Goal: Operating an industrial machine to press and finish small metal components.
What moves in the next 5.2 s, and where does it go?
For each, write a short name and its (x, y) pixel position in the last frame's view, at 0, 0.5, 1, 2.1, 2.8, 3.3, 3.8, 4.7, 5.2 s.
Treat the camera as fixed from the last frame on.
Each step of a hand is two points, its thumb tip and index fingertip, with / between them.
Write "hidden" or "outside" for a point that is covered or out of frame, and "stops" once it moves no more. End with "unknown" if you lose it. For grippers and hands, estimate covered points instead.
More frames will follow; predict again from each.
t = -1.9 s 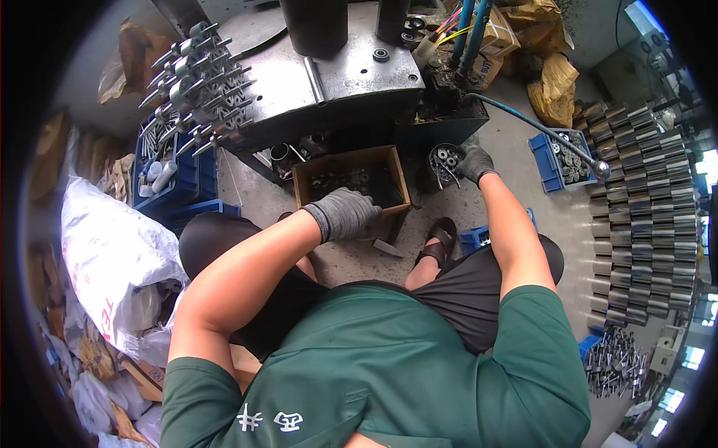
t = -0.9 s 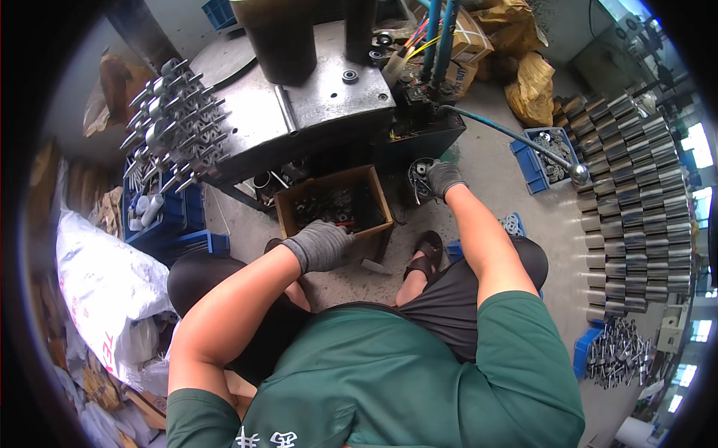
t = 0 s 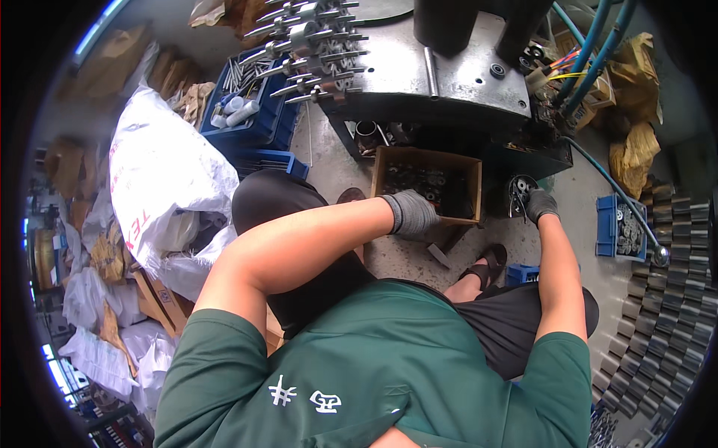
handful of steel bushings: (522, 186) (526, 189) (554, 207) (592, 235) (585, 231) (588, 233) (595, 234) (551, 231) (571, 232)
left hand: (422, 234)/(423, 222) (425, 239)/(424, 228) (429, 235)/(437, 224) (516, 200)/(516, 188) (516, 205)/(518, 194) (523, 198)/(525, 185) (559, 212)/(562, 200) (526, 181)/(526, 171) (516, 193)/(515, 185)
right hand: (522, 196)/(526, 190) (531, 203)/(534, 195) (561, 203)/(555, 201) (601, 230)/(600, 228) (595, 230)/(591, 221) (597, 231)/(595, 225) (603, 236)/(600, 224) (561, 222)/(560, 218) (582, 229)/(579, 221)

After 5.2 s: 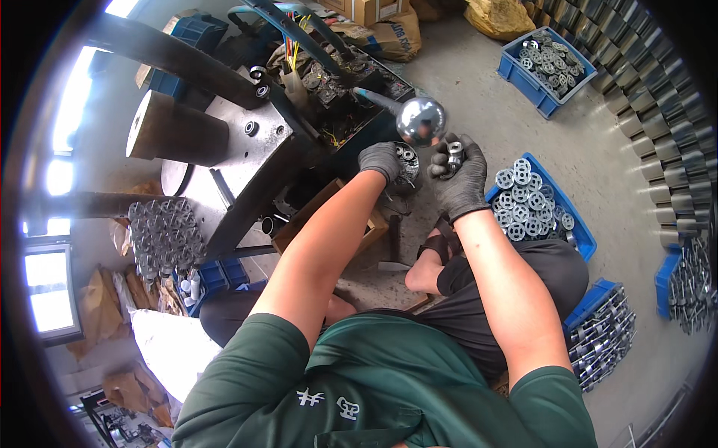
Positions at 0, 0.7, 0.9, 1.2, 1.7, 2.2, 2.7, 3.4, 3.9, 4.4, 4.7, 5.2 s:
handful of steel bushings: (454, 153) (444, 154) (441, 163) (434, 164) (435, 164) (443, 162) (448, 160) (446, 165) (436, 161) (447, 159) stops
left hand: (396, 164)/(391, 158) (395, 161)/(381, 154) (406, 155)/(393, 144) (431, 179)/(422, 154) (430, 175)/(424, 153) (403, 147)/(396, 136) (387, 160)/(386, 153) (384, 156)/(385, 146) (400, 142)/(396, 133) (409, 158)/(405, 151) (412, 165)/(407, 156) (444, 164)/(438, 146)
right hand: (463, 138)/(451, 135) (460, 136)/(450, 130) (456, 143)/(444, 141) (448, 142)/(433, 146) (454, 140)/(431, 143) (441, 140)/(440, 136) (447, 139)/(451, 131) (454, 144)/(449, 145) (444, 142)/(437, 140) (453, 139)/(448, 136) (456, 141)/(449, 143) (449, 140)/(440, 140)

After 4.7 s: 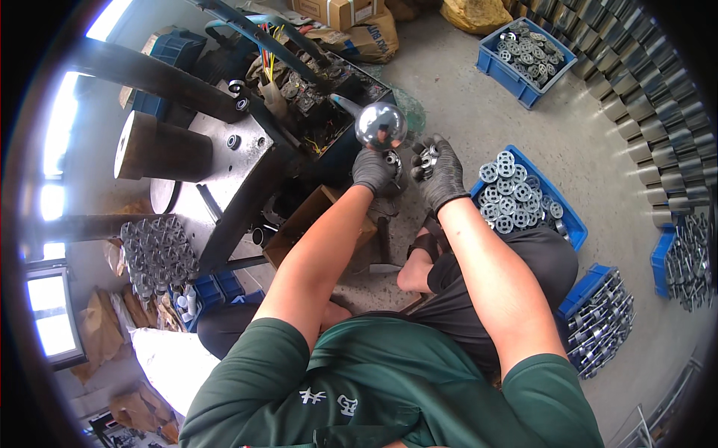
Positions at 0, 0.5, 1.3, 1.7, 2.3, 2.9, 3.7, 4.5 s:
handful of steel bushings: (427, 159) (425, 157) (423, 161) (422, 164) hidden hidden (211, 327) (258, 332)
left hand: (394, 165)/(388, 157) (423, 162)/(416, 145) (377, 167)/(374, 160) (377, 165)/(370, 151) (396, 195)/(387, 184) (345, 244)/(318, 227) (197, 320)/(192, 319) (255, 340)/(252, 337)
right hand: (434, 138)/(427, 141) (427, 138)/(417, 139) (431, 139)/(424, 145) (431, 144)/(423, 146) (401, 156)/(377, 159) (324, 231)/(301, 231) (198, 320)/(192, 312) (209, 265)/(206, 261)

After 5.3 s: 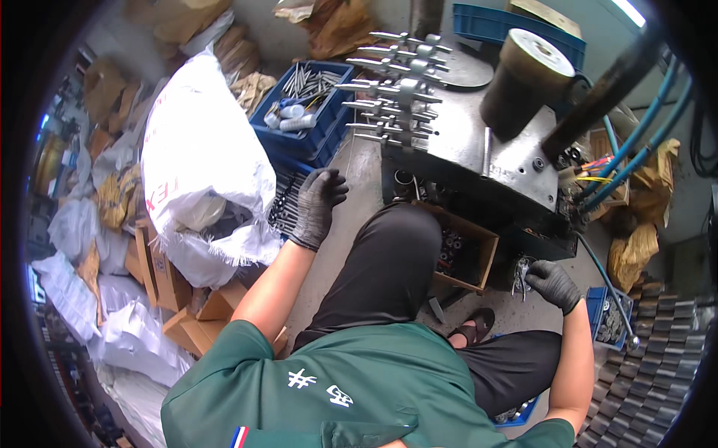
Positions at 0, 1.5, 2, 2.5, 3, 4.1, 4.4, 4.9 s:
bent-nose metal pliers: (519, 280) (528, 287) (521, 301) (535, 301) (533, 295) (540, 277) stops
left hand: (326, 176)/(334, 173) (495, 244)/(499, 231) (493, 251)/(496, 239) (492, 258)/(494, 245) (487, 258)/(488, 247) (477, 261)/(479, 250) (481, 264)/(482, 252) (472, 258)/(474, 247)
right hand: (530, 279)/(530, 276) (529, 274)/(534, 277) (523, 287)/(521, 292) (543, 289)/(548, 287) (539, 282)/(544, 277) (538, 276)/(548, 277) (521, 274)/(530, 275) (516, 278)/(525, 264)

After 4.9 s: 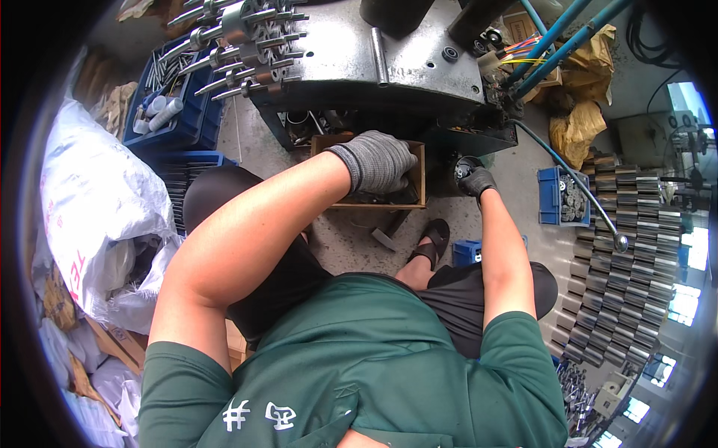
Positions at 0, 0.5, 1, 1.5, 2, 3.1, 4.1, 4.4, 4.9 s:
bent-nose metal pliers: (484, 179) (484, 183) (504, 182) (491, 181) (500, 191) (480, 182) (493, 182) (490, 169) (484, 90)
handful of small metal nuts: hidden hidden (487, 171) (464, 162) (469, 178) (424, 177) (399, 179) (439, 177) (436, 97)
left hand: (400, 181)/(398, 167) (414, 178)/(413, 166) (459, 145)/(469, 154) (457, 143)/(474, 144) (463, 160)/(478, 161) (432, 161)/(439, 157) (403, 160)/(412, 160) (427, 145)/(444, 150) (424, 65)/(451, 73)
right hand: (458, 181)/(464, 163) (475, 174)/(478, 170) (491, 163)/(492, 161) (474, 167)/(473, 159) (482, 174)/(486, 162) (479, 167)/(480, 166) (488, 165)/(492, 162) (467, 154)/(470, 148) (456, 98)/(454, 81)

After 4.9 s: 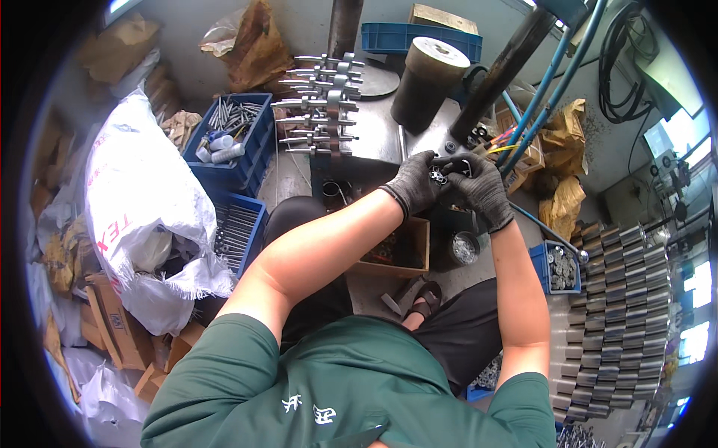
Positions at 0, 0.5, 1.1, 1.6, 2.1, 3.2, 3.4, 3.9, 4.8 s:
bent-nose metal pliers: (467, 167) (421, 152) (433, 160) (467, 167) (417, 173) (405, 176) (372, 173) (367, 174) (402, 165)
handful of small metal nuts: (438, 176) (392, 166) (395, 172) (382, 178) (368, 183) (371, 183) (391, 186) hidden hidden
left hand: (430, 154)/(447, 159) (397, 148)/(408, 152) (401, 153)/(405, 158) (404, 170)/(407, 169) (378, 168)/(380, 170) (377, 166)/(381, 167) (391, 174)/(397, 169) (398, 171)/(406, 170) (386, 162)/(391, 159)
right hand: (450, 173)/(448, 162) (407, 156)/(408, 149) (416, 153)/(417, 146) (462, 149)/(454, 146) (428, 198)/(425, 165) (404, 200)/(399, 179) (385, 216)/(376, 200) (385, 228)/(379, 210) (393, 184)/(385, 174)

